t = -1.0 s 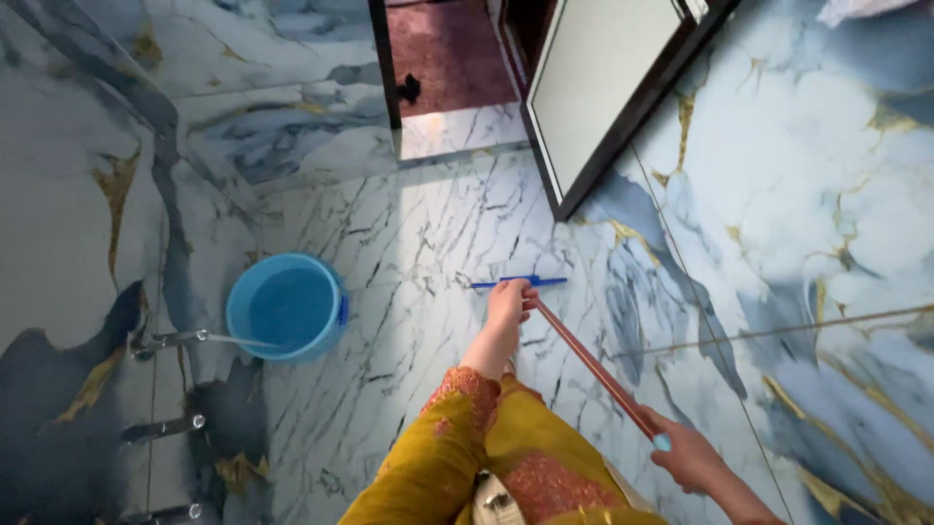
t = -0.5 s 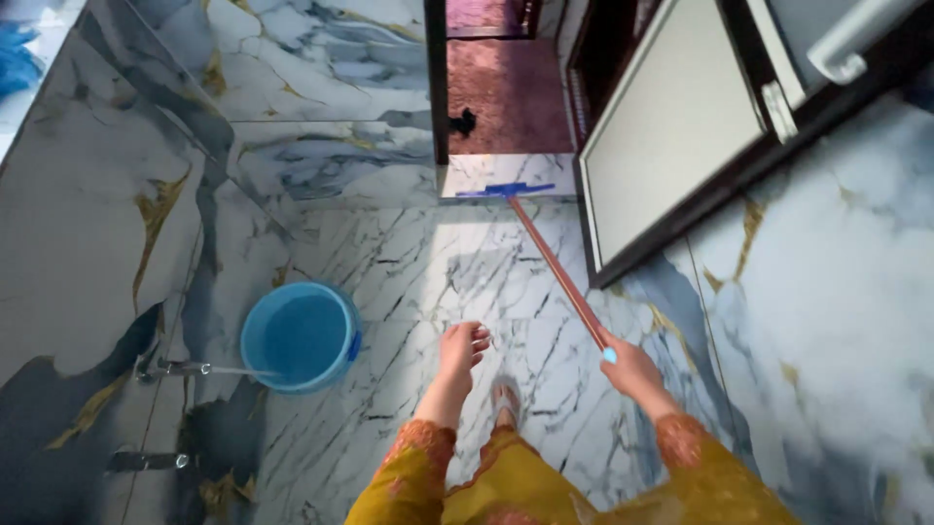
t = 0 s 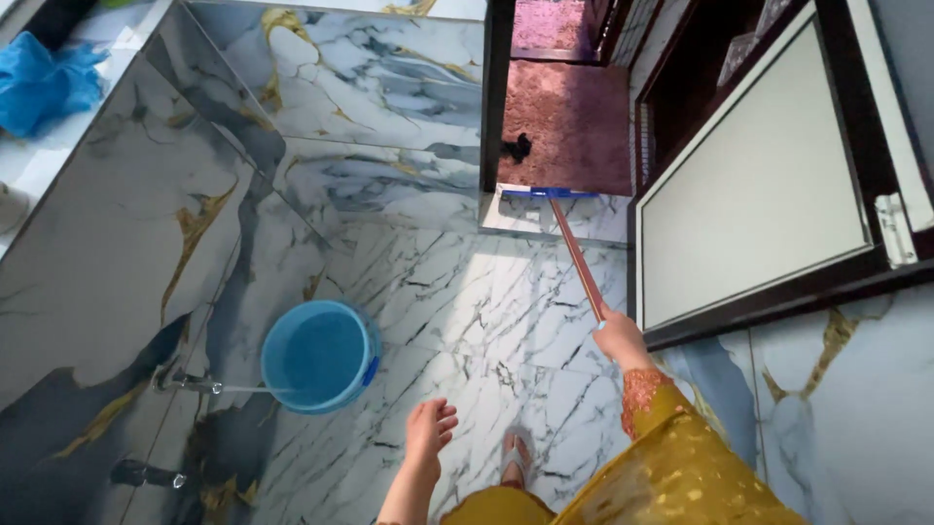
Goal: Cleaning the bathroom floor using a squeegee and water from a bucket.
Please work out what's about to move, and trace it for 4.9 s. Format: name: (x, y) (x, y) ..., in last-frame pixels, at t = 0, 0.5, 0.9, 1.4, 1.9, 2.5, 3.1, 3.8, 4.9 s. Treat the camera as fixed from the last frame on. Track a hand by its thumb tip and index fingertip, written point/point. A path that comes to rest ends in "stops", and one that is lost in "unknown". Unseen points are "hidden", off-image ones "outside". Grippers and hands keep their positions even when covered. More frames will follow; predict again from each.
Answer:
blue floor squeegee with long brown handle: (576, 255) (603, 379) (600, 389) (647, 353) (650, 420) outside outside (379, 384) outside
left hand: (439, 400)/(446, 401) (496, 403)/(502, 403) (471, 431)/(477, 429) (461, 438)/(465, 438) (537, 432)/(540, 433) outside outside (348, 520)/(358, 516) outside
right hand: (600, 332)/(600, 300) (642, 469)/(642, 428) (619, 474)/(625, 438) (665, 435)/(667, 409) (674, 519)/(675, 481) outside outside (403, 466)/(414, 437) outside

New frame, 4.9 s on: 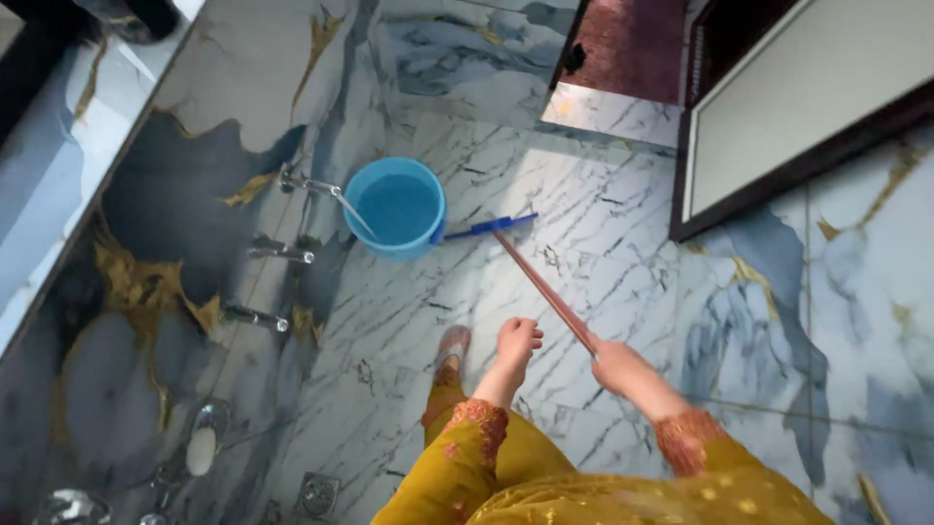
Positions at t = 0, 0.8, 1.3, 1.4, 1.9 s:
blue floor squeegee with long brown handle: (544, 289) (537, 265) (488, 98) (483, 69) (496, 68)
left hand: (530, 322)/(534, 324) (528, 300)/(531, 303) (466, 211)/(466, 213) (483, 187)/(474, 176) (509, 123)/(512, 107)
right hand: (600, 362)/(586, 332) (583, 344)/(585, 321) (501, 151)/(508, 138) (490, 122)/(498, 103) (496, 97)/(498, 94)

